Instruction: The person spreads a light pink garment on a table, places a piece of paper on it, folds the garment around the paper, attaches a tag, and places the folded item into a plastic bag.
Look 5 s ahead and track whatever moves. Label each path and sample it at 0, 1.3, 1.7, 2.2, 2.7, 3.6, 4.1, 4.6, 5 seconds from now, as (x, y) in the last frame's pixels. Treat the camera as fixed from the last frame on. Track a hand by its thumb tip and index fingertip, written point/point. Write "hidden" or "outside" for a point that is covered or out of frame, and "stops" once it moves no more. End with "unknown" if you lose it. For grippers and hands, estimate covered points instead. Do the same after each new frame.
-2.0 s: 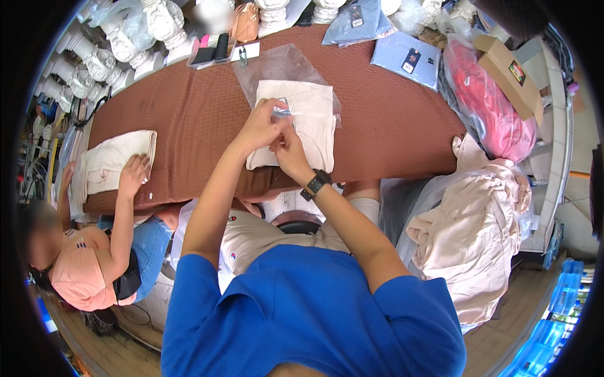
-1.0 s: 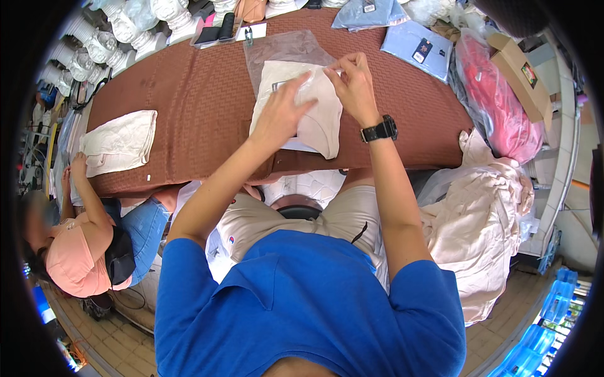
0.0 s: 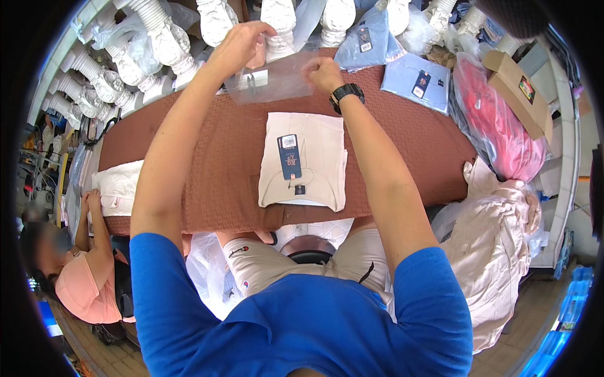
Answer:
clear plastic bag: (272, 79) (313, 82) (306, 87) (299, 85) (304, 89) (309, 95) (313, 100) stops
left hand: (262, 38)/(274, 30) (282, 101)/(304, 83) (298, 124)/(318, 107) (306, 117)/(321, 111) (314, 126)/(345, 111) (321, 138)/(344, 129) (309, 157)/(321, 146) (284, 179)/(274, 173) (287, 182)/(288, 175)
right hand: (306, 74)/(307, 65) (327, 129)/(331, 120) (333, 129)/(339, 121) (337, 120)/(339, 108) (334, 127)/(334, 115) (342, 130)/(356, 126) (338, 162)/(351, 157) (329, 171)/(335, 166) (328, 170)/(337, 166)

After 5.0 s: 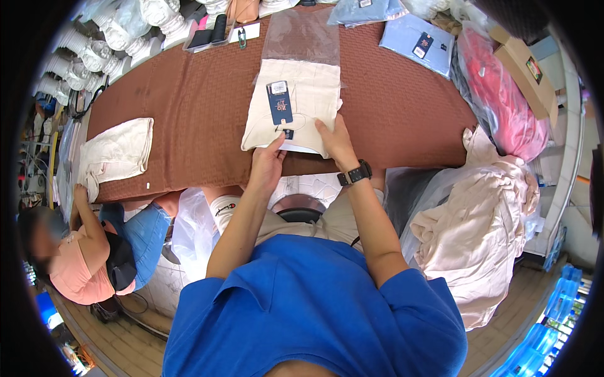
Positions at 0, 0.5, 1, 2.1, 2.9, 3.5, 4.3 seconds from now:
folded light pink garment with tag: (293, 107) (294, 104) (297, 104) (293, 95) (288, 89) (289, 85) (298, 80)
left hand: (274, 132)/(275, 125) (294, 129)/(287, 121) (308, 127)/(306, 119) (318, 118)/(314, 107) (306, 123)/(296, 104) (307, 119)/(296, 99) (308, 121)/(296, 97)
right hand: (318, 121)/(329, 118) (333, 97)/(342, 97) (334, 93)/(349, 86) (315, 91)/(307, 66) (311, 92)/(292, 63) (315, 80)/(297, 68) (315, 95)/(303, 78)

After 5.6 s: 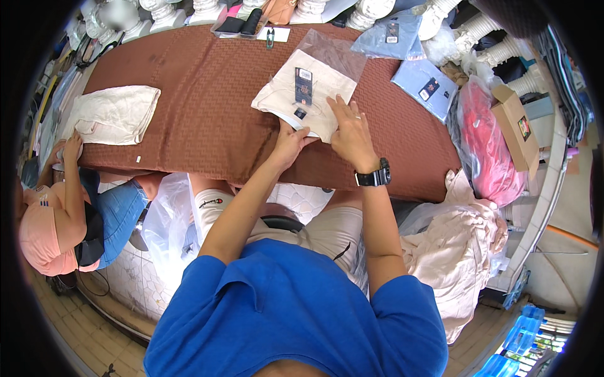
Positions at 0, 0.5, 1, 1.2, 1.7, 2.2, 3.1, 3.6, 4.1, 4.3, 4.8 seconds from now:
folded light pink garment with tag: (306, 94) (305, 91) (307, 90) (306, 89) (306, 90) (296, 93) (304, 112) stops
clear plastic bag: (321, 72) (319, 70) (320, 70) (318, 71) (308, 86) (290, 103) (300, 123) stops
left hand: (310, 127)/(296, 105) (313, 122)/(296, 100) (314, 123)/(296, 100) (315, 122)/(295, 99) (315, 122)/(300, 103) (304, 124)/(292, 104) (286, 170)/(280, 145) (305, 152)/(317, 144) (319, 150)/(322, 146) (323, 161)/(330, 154) (256, 154)/(265, 146)
right hand: (335, 125)/(331, 98) (343, 126)/(336, 115) (325, 114)/(321, 96) (326, 116)/(321, 101) (317, 143)/(312, 122) (297, 169)/(301, 147) (340, 122)/(354, 103) (326, 177)/(338, 156) (330, 178)/(339, 166) (345, 176)/(351, 167) (344, 166)/(344, 157)

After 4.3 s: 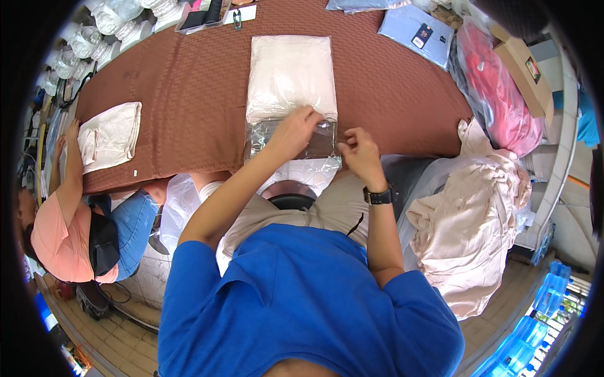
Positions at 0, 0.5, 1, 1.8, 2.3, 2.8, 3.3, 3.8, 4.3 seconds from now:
clear plastic bag: (292, 96) (292, 97) (292, 95) (292, 85) stops
left hand: (318, 130)/(324, 121) (245, 138)/(253, 127) (253, 135)/(255, 127) (247, 110)/(249, 115) (252, 103)/(246, 113) (250, 94)/(236, 89) (291, 78)/(292, 57) unknown
right hand: (345, 142)/(350, 131) (342, 132)/(340, 121) (339, 139)/(338, 121) (338, 108)/(339, 109) (335, 102)/(339, 110) (333, 92)/(344, 82) (297, 73)/(297, 54) stops

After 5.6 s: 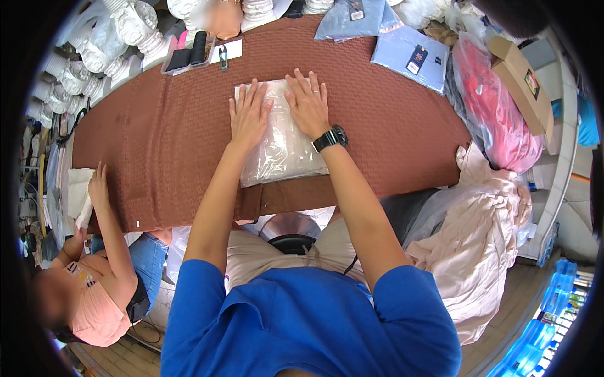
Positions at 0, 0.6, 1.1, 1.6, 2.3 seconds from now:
folded light pink garment with tag: (282, 132) (284, 131) (272, 59) (282, 111) (286, 118)
clear plastic bag: (282, 132) (284, 131) (274, 59) (282, 110) (286, 117)
left hand: (270, 102)/(262, 86) (244, 87)/(240, 85) (215, 55)/(213, 52) (275, 124)/(272, 103) (250, 140)/(240, 116)
right hand: (289, 95)/(291, 78) (304, 81)/(309, 71) (341, 41)/(343, 40) (291, 117)/(294, 97) (302, 112)/(305, 112)

